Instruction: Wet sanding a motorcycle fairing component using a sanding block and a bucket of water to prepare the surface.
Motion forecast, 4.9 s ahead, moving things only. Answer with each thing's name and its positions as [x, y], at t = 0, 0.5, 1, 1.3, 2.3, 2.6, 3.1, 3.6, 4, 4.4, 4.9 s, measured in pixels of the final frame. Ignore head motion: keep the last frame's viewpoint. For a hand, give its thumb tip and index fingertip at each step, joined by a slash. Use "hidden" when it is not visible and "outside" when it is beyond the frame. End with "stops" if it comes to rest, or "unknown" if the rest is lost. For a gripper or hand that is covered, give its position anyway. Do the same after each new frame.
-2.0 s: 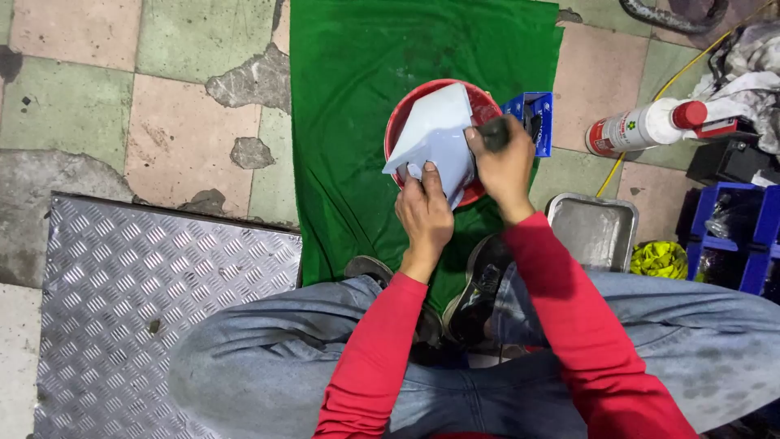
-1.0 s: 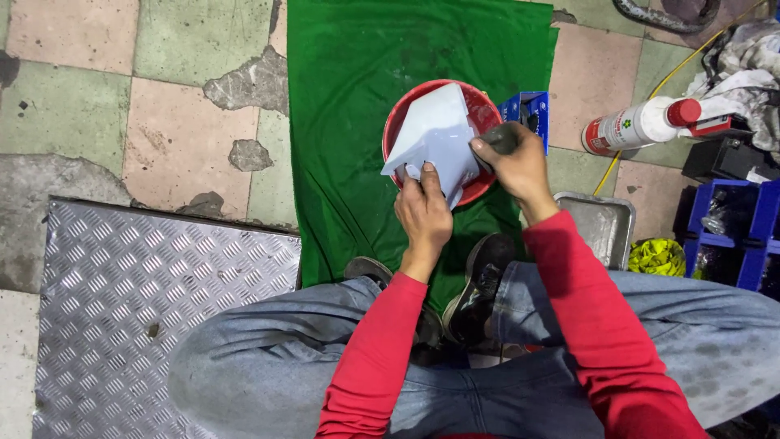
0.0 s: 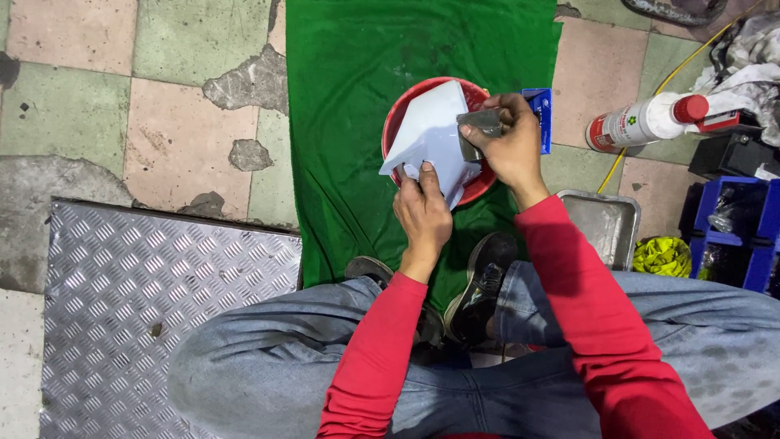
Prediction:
dark sanding block: [479, 130] [482, 138] [482, 140] [477, 127] [498, 123] [488, 126] [482, 112] [482, 119] [481, 117] [478, 113] [491, 141]
right hand: [465, 130]/[486, 105] [464, 129]/[480, 128] [462, 129]/[476, 131] [460, 117]/[474, 119] [481, 108]/[496, 110] [463, 123]/[481, 123] [459, 110]/[472, 108] [458, 118]/[471, 113] [458, 115]/[471, 114] [457, 111]/[468, 110] [475, 132]/[483, 131]

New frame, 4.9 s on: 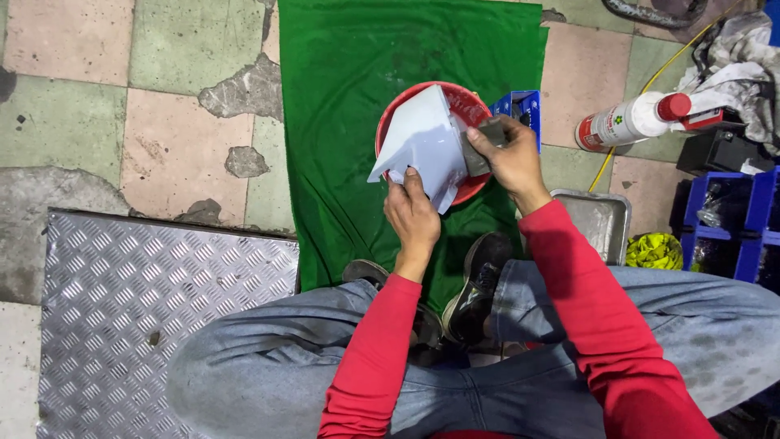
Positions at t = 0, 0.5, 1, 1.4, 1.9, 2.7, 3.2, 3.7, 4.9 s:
pale grey motorcycle fairing: [422, 144] [424, 143] [413, 147] [404, 155] [414, 162] [422, 144] [416, 140] stops
dark sanding block: [484, 143] [467, 114] [498, 153] hidden hidden [475, 154] [456, 161] [462, 158] [462, 152]
left hand: [412, 165]/[418, 182] [418, 169]/[421, 185] [378, 157]/[392, 158] [383, 128]/[375, 158] [405, 216]/[393, 206] [434, 185]/[408, 204] [423, 172]/[398, 199] [428, 175]/[408, 206] [426, 175]/[411, 206]
right hand: [468, 134]/[476, 133] [441, 115]/[455, 108] [482, 144]/[496, 142] [505, 151]/[493, 150] [445, 171]/[448, 171] [455, 149]/[465, 140] [448, 157]/[452, 153] [450, 151]/[452, 150] [447, 142]/[449, 150]

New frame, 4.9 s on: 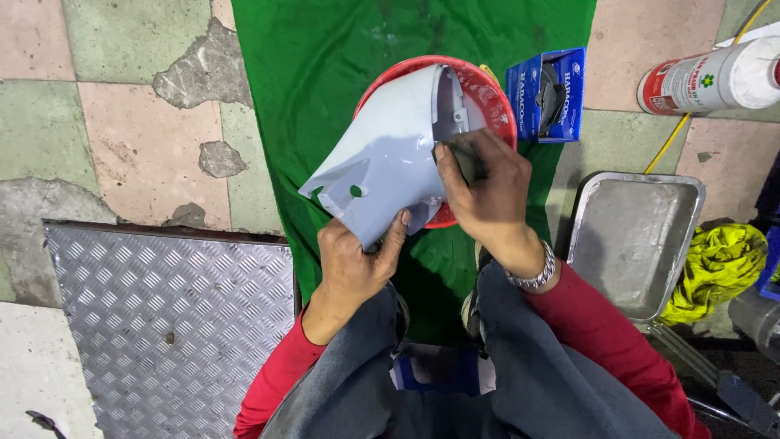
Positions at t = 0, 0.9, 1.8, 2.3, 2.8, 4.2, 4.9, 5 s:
dark sanding block: [463, 160] [464, 172] [460, 172] [463, 184] [467, 198] [457, 166] [458, 172] [463, 183]
right hand: [439, 145]/[445, 155] [437, 158]/[455, 178] [433, 162]/[456, 183] [444, 171]/[458, 190] [448, 184]/[447, 188] [433, 155]/[447, 173] [433, 160]/[455, 184] [436, 173]/[452, 194]

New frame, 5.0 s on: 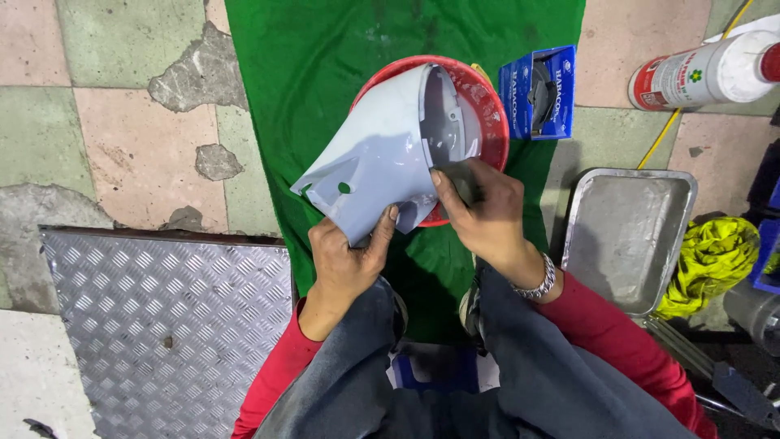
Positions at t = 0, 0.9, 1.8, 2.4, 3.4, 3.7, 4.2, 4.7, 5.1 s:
dark sanding block: [459, 180] hidden hidden hidden [453, 185] [443, 167] [448, 190] [465, 197] [481, 164]
right hand: [433, 170]/[449, 191] [440, 193]/[448, 197] [429, 171]/[430, 161] [447, 138]/[444, 134] [434, 171]/[439, 175] [423, 150]/[428, 154] [433, 176]/[433, 179] [446, 193]/[442, 183] [475, 168]/[462, 158]

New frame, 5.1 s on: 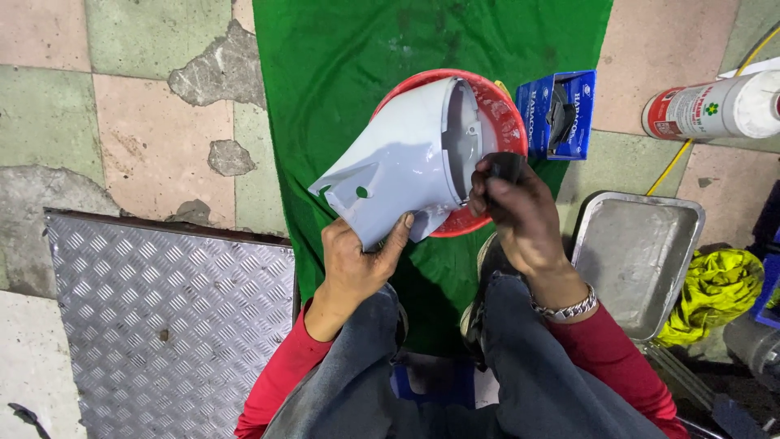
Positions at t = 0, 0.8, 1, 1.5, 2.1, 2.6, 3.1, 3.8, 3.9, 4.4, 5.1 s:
dark sanding block: [503, 174] [467, 185] [471, 182] [472, 180] [473, 184] [473, 174] [474, 175] [473, 166] [476, 179] [477, 175] [473, 165]
left hand: [407, 210]/[382, 250] [408, 211]/[385, 248] [407, 210]/[384, 249] [407, 210]/[384, 247] [410, 210]/[387, 247] [408, 210]/[383, 247] [407, 209]/[384, 249] [409, 210]/[382, 252] [409, 211]/[382, 252] [411, 211]/[384, 252] [422, 220]/[385, 158]
right hand: [497, 178]/[483, 167] [452, 180]/[461, 183] [454, 173]/[462, 180] [453, 169]/[459, 174] [454, 169]/[460, 180] [448, 157]/[454, 169] [451, 161]/[459, 176] [452, 148]/[457, 167] [452, 164]/[459, 179] [455, 162]/[460, 173] [446, 158]/[457, 158]

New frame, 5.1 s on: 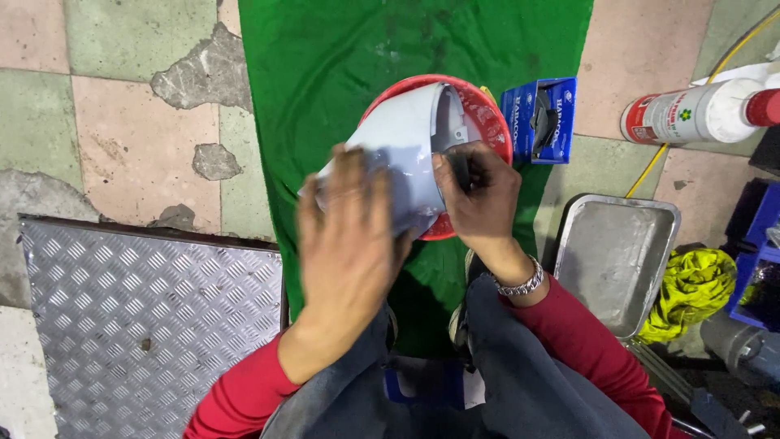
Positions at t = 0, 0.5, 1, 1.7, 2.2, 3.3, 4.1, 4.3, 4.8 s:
pale grey motorcycle fairing: [399, 155] [384, 160] stops
dark sanding block: [462, 168] [461, 166] [466, 180] [460, 167] [465, 183] [466, 169] [467, 172] [466, 185] [490, 181]
left hand: [413, 223]/[376, 162] [410, 205]/[413, 159] stops
right hand: [436, 162]/[447, 162] [437, 152]/[447, 173] [445, 168]/[453, 186] [436, 148]/[455, 177] [441, 170]/[456, 187] [438, 154]/[453, 177] [439, 155]/[453, 179] [435, 168]/[454, 196] [463, 185]/[483, 201]

